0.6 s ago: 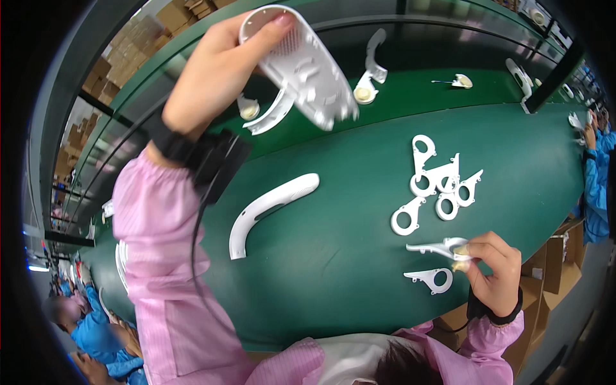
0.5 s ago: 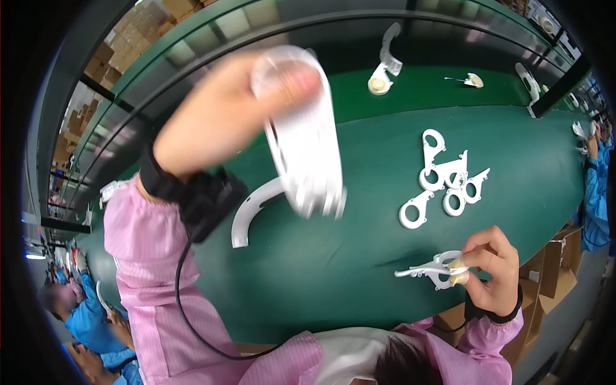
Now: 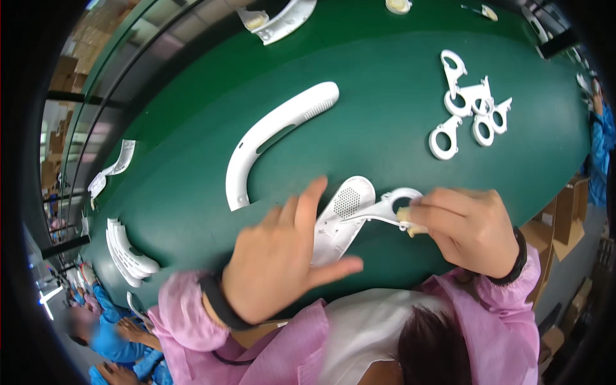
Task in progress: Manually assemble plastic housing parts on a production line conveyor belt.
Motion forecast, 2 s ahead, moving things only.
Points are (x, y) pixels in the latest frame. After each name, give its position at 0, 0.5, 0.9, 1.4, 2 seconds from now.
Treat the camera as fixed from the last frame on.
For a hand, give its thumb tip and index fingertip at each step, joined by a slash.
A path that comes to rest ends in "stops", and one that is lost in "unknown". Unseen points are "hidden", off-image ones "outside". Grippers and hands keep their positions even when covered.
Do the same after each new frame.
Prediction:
white plastic housing shell with grille: (337, 223) (323, 230) stops
white plastic ring bracket: (385, 209) (353, 217) (331, 205) stops
left hand: (349, 263)/(318, 180) (298, 278)/(287, 207) (308, 278)/(288, 193) (308, 281)/(294, 198) (307, 279)/(307, 217)
right hand: (423, 222)/(413, 212) (384, 238)/(377, 216) (368, 221)/(363, 209) (371, 217)/(353, 202) (358, 245)/(351, 217)

